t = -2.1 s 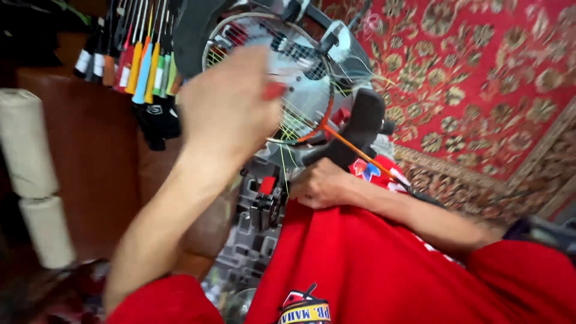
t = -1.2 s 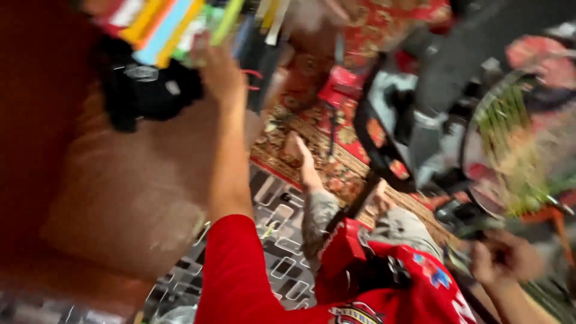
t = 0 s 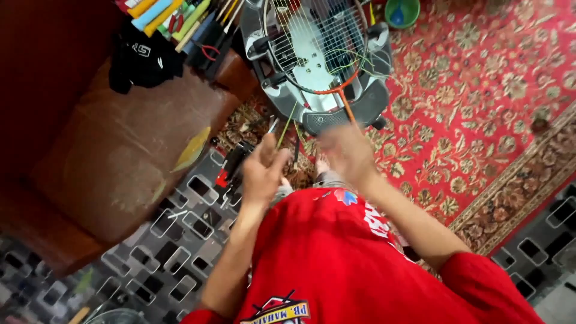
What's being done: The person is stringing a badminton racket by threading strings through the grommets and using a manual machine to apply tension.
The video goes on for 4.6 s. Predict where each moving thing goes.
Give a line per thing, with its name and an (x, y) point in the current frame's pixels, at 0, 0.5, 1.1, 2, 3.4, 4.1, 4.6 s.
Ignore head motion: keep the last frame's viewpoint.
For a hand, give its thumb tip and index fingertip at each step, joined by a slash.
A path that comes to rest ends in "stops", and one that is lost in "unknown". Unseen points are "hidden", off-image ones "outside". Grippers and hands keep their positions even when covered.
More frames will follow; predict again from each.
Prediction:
stringing machine turntable: (317, 59) (317, 59) (329, 56) (325, 61) (327, 62) (327, 63) (333, 61)
orange-handled awl: (269, 144) (268, 152) (295, 127) hidden (373, 98) (411, 196) hidden
yellow-green racket string: (347, 63) (369, 58) (355, 59) (343, 59) (365, 65) (390, 94) (377, 69)
left hand: (290, 152)/(277, 142) (282, 159)/(274, 170) (302, 134)/(294, 122) (314, 104)/(321, 100) (367, 75)/(376, 78) (416, 166)/(418, 165) (492, 221)/(502, 210)
right hand: (324, 148)/(324, 145) (385, 68)/(386, 77) (374, 72)/(375, 62) (379, 77)/(368, 80) (412, 78)/(412, 71) (410, 77)/(412, 71) (393, 80)/(399, 65)

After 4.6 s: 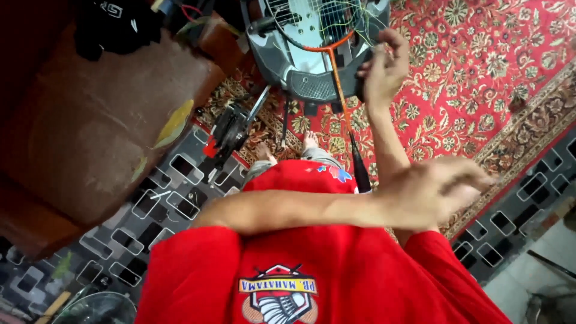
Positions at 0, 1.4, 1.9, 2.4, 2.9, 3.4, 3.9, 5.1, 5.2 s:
stringing machine turntable: (317, 27) (318, 34) (317, 33) (320, 33) (322, 35) (322, 37) (323, 37) (312, 33) (312, 33)
yellow-green racket string: (362, 29) (385, 19) (387, 18) (388, 20) (389, 27) (388, 29) (390, 28) (349, 13) (345, 13)
left hand: (474, 191)/(485, 180) (358, 27)/(359, 28) (360, 29)/(358, 27) (351, 22)/(349, 32) (347, 35)/(350, 36) (350, 44)/(349, 42) (352, 43)/(351, 43) (290, 93)/(292, 97) (293, 96)/(294, 101)
right hand: (379, 48)/(386, 30) (386, 37)/(386, 30) (389, 39)/(390, 27) (390, 40)/(392, 29) (393, 40)/(393, 30) (391, 43)/(392, 32) (391, 43)/(392, 33) (360, 49)/(366, 37) (356, 49)/(366, 39)

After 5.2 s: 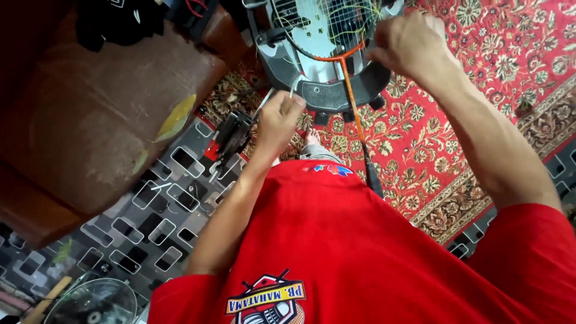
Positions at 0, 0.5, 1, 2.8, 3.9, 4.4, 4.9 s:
orange badminton racket: (342, 59) (351, 62) hidden (359, 43) (367, 46) (366, 45) (363, 43)
orange-handled awl: (290, 97) (302, 98) (291, 106) (288, 92) (285, 73) (290, 106) (277, 105)
yellow-green racket string: (362, 20) (358, 24) hidden (384, 15) stops
left hand: (300, 102)/(302, 106) (312, 105)/(310, 111) (303, 108)/(299, 117) (283, 53)/(284, 54) (285, 38)/(288, 41) (304, 64)/(302, 53) (281, 47)/(283, 47)
right hand: (370, 52)/(382, 42) outside/(363, 12) unknown

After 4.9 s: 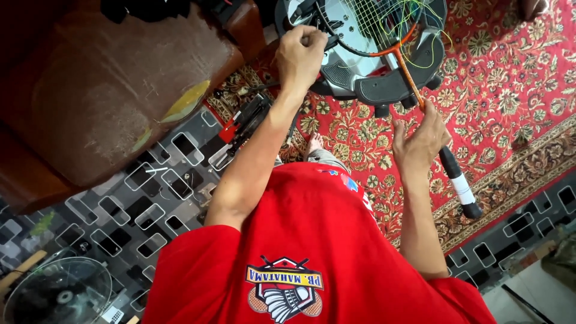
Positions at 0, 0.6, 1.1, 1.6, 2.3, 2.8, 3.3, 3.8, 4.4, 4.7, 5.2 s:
orange badminton racket: (396, 49) (396, 49) (394, 53) (396, 48) (407, 40) (403, 55) (398, 47) (390, 38) stops
stringing machine turntable: (362, 27) (360, 28) (359, 25) (370, 22) (371, 20) (372, 23) (347, 16) (344, 11) (351, 17) (353, 17) (355, 14)
orange-handled awl: (309, 89) (294, 87) (288, 98) (334, 101) (325, 82) (340, 79) (285, 128) (277, 118) (314, 93) (324, 82) (322, 74)
left hand: (321, 38)/(321, 40) (311, 53)/(313, 53) (301, 73)/(300, 70) (342, 70)/(338, 64) (339, 43)/(334, 47) (345, 53)/(336, 55) (301, 107)/(301, 97) (291, 100)/(293, 92) (320, 68)/(314, 61) (335, 58)/(327, 54) (328, 45)/(320, 48)
right hand: (399, 118)/(426, 100) (403, 115)/(430, 97) (396, 115)/(427, 97) (385, 127)/(423, 104) (404, 111)/(438, 89) (402, 121)/(433, 101) (373, 92)/(388, 88) (312, 69)/(317, 59) (344, 68)/(353, 53) (354, 74)/(358, 57) (357, 73)/(359, 55)

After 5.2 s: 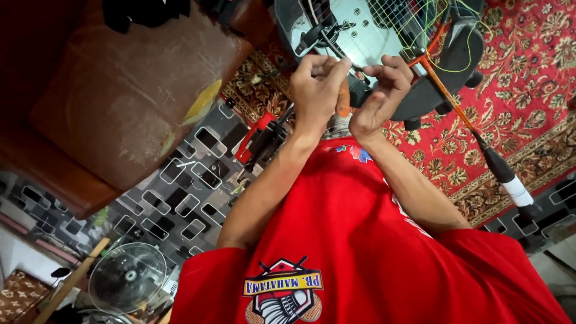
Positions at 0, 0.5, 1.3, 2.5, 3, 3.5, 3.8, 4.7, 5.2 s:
orange badminton racket: (423, 59) (420, 56) (420, 52) (420, 33) stops
stringing machine turntable: (376, 38) (371, 36) (369, 35) (357, 28) (362, 25) (361, 26) (362, 24) (363, 21) (360, 20)
orange-handled awl: (343, 97) (347, 98) (346, 97) (310, 98) (344, 113) (329, 133) (347, 109) (345, 105) (325, 116)
left hand: (346, 65)/(337, 66) (348, 64)/(335, 68) (347, 66)/(340, 71) (319, 98)/(316, 85) (354, 88)/(341, 81) (343, 107)/(332, 95) (358, 75)/(341, 76) (349, 71)/(340, 77) (339, 89)/(334, 87)
right hand: (383, 96)/(385, 69) (382, 94)/(383, 67) (383, 91)/(385, 64) (380, 86)/(392, 73) (344, 97)/(364, 86) (342, 96)/(360, 86) (344, 95)/(361, 85) (337, 108)/(360, 83) (341, 95)/(360, 84)

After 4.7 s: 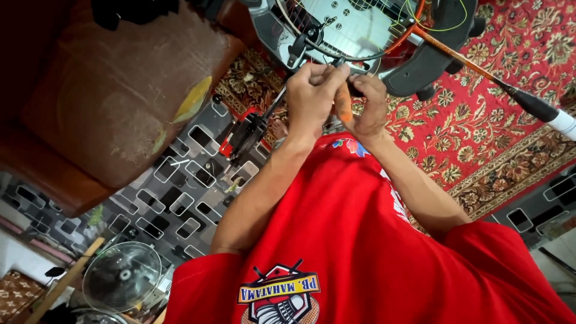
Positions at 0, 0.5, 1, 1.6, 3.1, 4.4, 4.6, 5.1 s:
orange badminton racket: (414, 29) (414, 29) (419, 19) (443, 21) (447, 11) (462, 49) (463, 47) (489, 36)
stringing machine turntable: (357, 18) (354, 17) (352, 18) (369, 19) (376, 9) (437, 18) (438, 18) (431, 17)
orange-handled awl: (343, 103) (324, 115) (300, 183) (331, 114) (304, 165) (412, 92) (400, 95) (355, 167)
left hand: (346, 69)/(336, 75) (336, 87)/(331, 85) (314, 184)/(311, 167) (347, 85)/(348, 80) (317, 145)/(319, 134) (418, 61)/(395, 56) (405, 63)/(393, 59) (370, 158)/(367, 141)
right hand: (335, 107)/(357, 80) (339, 93)/(357, 81) (330, 85)/(332, 78) (324, 129)/(328, 116) (372, 81)/(385, 74) (426, 88)/(420, 86) (431, 85)/(421, 86) (395, 80)/(400, 68)

